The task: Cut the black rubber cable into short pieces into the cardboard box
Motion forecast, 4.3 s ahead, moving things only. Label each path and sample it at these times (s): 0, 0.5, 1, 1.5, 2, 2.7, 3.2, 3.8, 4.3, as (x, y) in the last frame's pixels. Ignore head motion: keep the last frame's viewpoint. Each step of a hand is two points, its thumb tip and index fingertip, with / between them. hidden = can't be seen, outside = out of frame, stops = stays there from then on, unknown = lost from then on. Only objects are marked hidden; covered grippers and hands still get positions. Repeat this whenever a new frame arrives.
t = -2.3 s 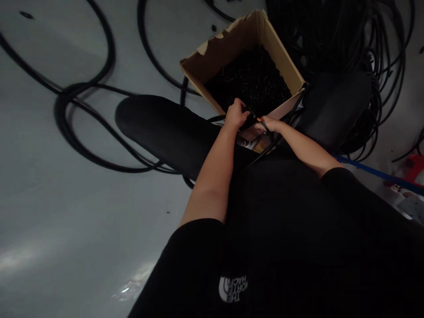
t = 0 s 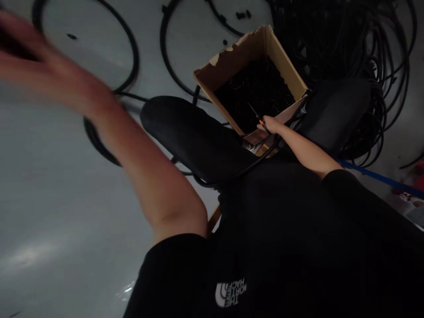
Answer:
long black rubber cable: (214, 114) (192, 104) (210, 112) (213, 113) (212, 110) (210, 111) (213, 110) stops
right hand: (260, 128)/(263, 124) (254, 118)/(259, 118) (259, 126)/(263, 125) (259, 128)/(262, 127) unknown

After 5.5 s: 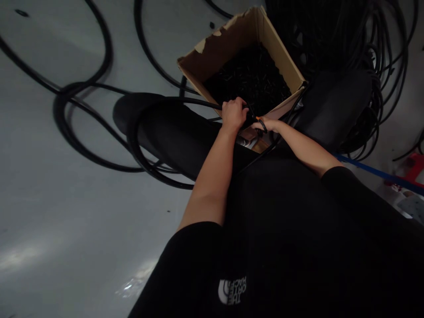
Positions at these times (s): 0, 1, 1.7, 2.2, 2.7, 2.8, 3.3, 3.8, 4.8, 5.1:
scissors with black and orange handles: (257, 118) (257, 116) (255, 116) (244, 101) (270, 80) (274, 79) (259, 110) (257, 132) (256, 130) (256, 127)
long black rubber cable: (205, 103) (207, 105) (204, 104) (205, 73) (231, 106) (221, 111) (193, 147) (218, 145) (215, 143) (217, 140)
left hand: (246, 110)/(245, 103) (245, 112)/(245, 105) (246, 114)/(245, 102) (212, 83)/(211, 67) (225, 113)/(224, 103) (204, 118)/(206, 112) (174, 171)/(172, 162) (208, 156)/(209, 150) (206, 159)/(207, 152) (207, 156)/(210, 148)
right hand: (246, 131)/(255, 127) (251, 125)/(257, 124) (253, 127)/(255, 119) (238, 108)/(246, 103) (237, 82)/(252, 79) (242, 82)/(255, 78) (251, 124)/(255, 120) (252, 138)/(257, 141) (249, 137)/(259, 138) (247, 137)/(260, 135)

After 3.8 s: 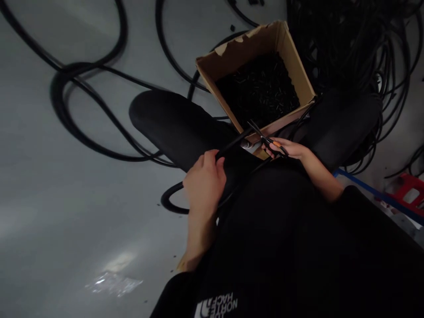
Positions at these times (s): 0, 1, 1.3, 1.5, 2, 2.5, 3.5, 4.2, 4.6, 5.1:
scissors with black and orange handles: (266, 140) (265, 138) (266, 135) (265, 137) (264, 137) (265, 135) (265, 135) (267, 131) (269, 133) (268, 126)
long black rubber cable: (227, 148) (223, 146) (225, 144) (223, 145) (223, 141) (224, 141) (224, 141) (227, 143) (226, 141) (228, 132)
left hand: (217, 159)/(217, 152) (213, 161)/(214, 154) (215, 158)/(217, 150) (212, 161)/(215, 153) (212, 158)/(214, 149) (213, 157)/(215, 149) (214, 157)/(215, 148) (217, 157)/(220, 148) (215, 156)/(217, 148) (220, 144)/(219, 137)
right hand: (262, 147)/(264, 149) (257, 144)/(266, 146) (255, 144)/(268, 143) (256, 145)/(266, 145) (254, 144)/(264, 144) (255, 139)/(264, 144) (254, 136)/(264, 146) (255, 132)/(268, 140) (256, 134)/(271, 139) (255, 125)/(269, 132)

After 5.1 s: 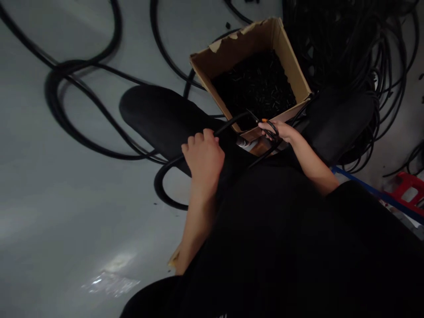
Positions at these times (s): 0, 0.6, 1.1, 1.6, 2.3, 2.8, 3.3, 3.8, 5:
scissors with black and orange handles: (263, 123) (268, 117) (266, 120) (265, 116) (264, 114) (264, 119) (262, 121) (263, 120) (262, 124)
long black rubber cable: (222, 129) (236, 106) (236, 103) (239, 102) (237, 107) (237, 109) (239, 108) stops
left hand: (214, 140)/(213, 134) (229, 111)/(226, 106) (230, 107)/(225, 103) (232, 106)/(231, 103) (229, 109)/(229, 106) (228, 111)/(228, 107) (232, 109)/(231, 107) (235, 112)/(234, 111) (234, 112)/(233, 110)
right hand: (249, 122)/(264, 129) (262, 113)/(268, 117) (255, 119)/(262, 123) (254, 124)/(262, 121) (253, 120)/(264, 121) (260, 127)/(266, 129) (254, 133)/(258, 131) (251, 129)/(258, 128) (256, 138)/(258, 135)

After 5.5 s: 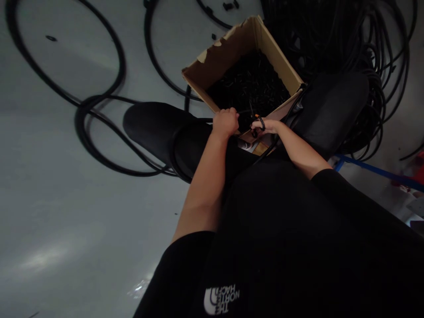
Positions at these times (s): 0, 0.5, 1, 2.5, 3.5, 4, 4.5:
right hand: (247, 132)/(253, 126) (249, 123)/(256, 123) (254, 136)/(256, 130) (247, 128)/(255, 126) unknown

